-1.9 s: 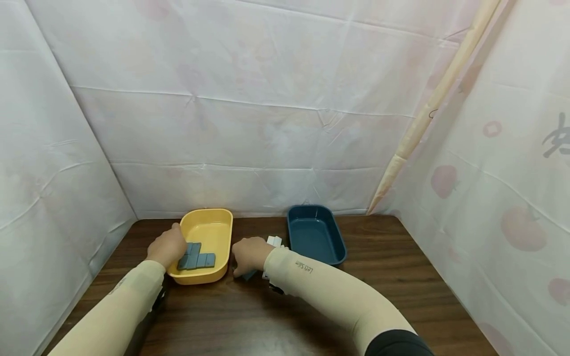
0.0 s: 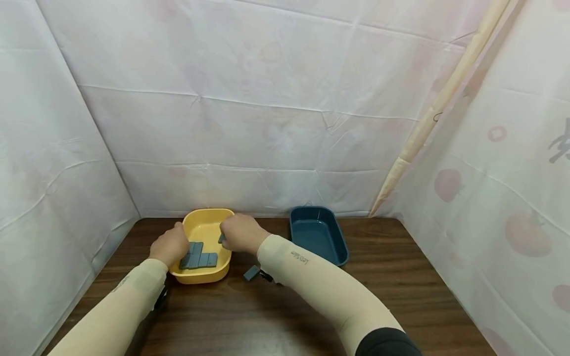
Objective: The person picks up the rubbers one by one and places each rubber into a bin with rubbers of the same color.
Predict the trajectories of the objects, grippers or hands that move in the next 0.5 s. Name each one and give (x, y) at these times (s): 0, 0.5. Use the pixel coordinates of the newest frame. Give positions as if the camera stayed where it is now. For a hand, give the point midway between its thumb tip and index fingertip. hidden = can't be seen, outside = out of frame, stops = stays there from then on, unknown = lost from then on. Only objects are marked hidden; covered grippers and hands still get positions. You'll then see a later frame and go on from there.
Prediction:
grey rubber: (221, 239) (210, 244)
right hand: (225, 242) (210, 248)

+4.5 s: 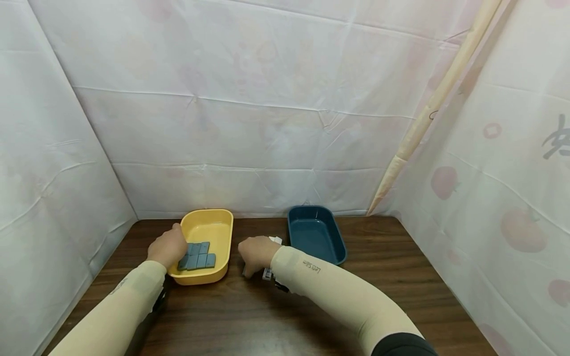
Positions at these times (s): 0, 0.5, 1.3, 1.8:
grey rubber: (245, 271) (238, 242) hidden hidden
right hand: (245, 271) (237, 249) (211, 247) (209, 247)

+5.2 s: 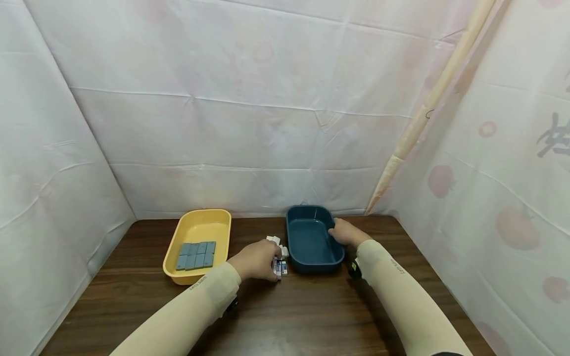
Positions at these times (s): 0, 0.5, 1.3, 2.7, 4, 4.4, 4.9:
white rubber with printed sleeve: (276, 263) (274, 256) (318, 248) (331, 257) stops
left hand: (277, 274) (274, 262) (317, 255) (327, 261) (266, 269) (264, 273) (265, 274)

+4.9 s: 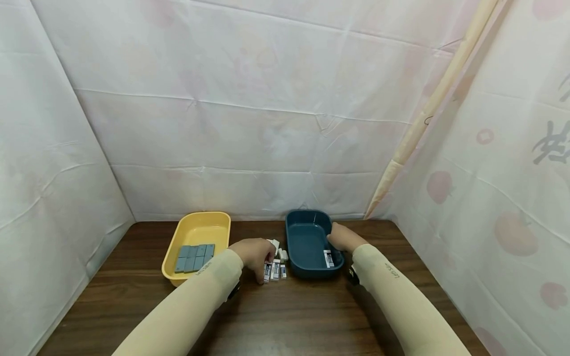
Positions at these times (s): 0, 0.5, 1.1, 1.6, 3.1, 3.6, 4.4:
white rubber with printed sleeve: (266, 271) (266, 263) (288, 234) (310, 243) (324, 257) stops
left hand: (264, 277) (262, 267) (286, 241) (307, 251) (321, 265) (301, 242) (275, 269)

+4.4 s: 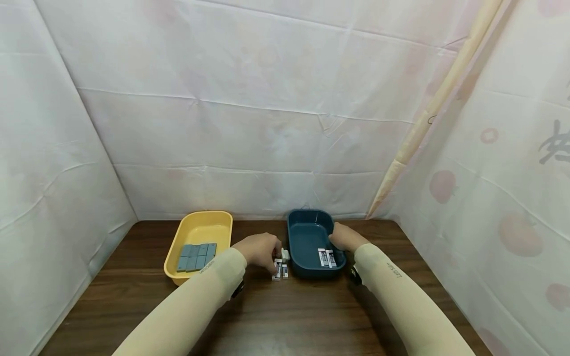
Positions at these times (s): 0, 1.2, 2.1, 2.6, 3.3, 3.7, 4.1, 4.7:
white rubber with printed sleeve: (277, 269) (275, 261) (303, 238) (315, 254) stops
left hand: (276, 269) (274, 264) (302, 244) (311, 261) (313, 260) (288, 233) (275, 238) (275, 251)

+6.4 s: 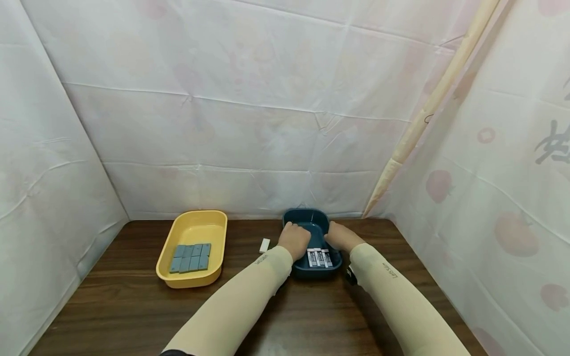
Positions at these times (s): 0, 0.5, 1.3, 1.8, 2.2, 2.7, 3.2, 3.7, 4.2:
white rubber: (265, 245) (265, 245) (265, 245) (265, 245) (265, 245) (265, 245) (267, 247) (268, 242) (288, 220)
left hand: (304, 243) (304, 250) (319, 256) (316, 249) (284, 226) (264, 245) (261, 251) (264, 244) (286, 225)

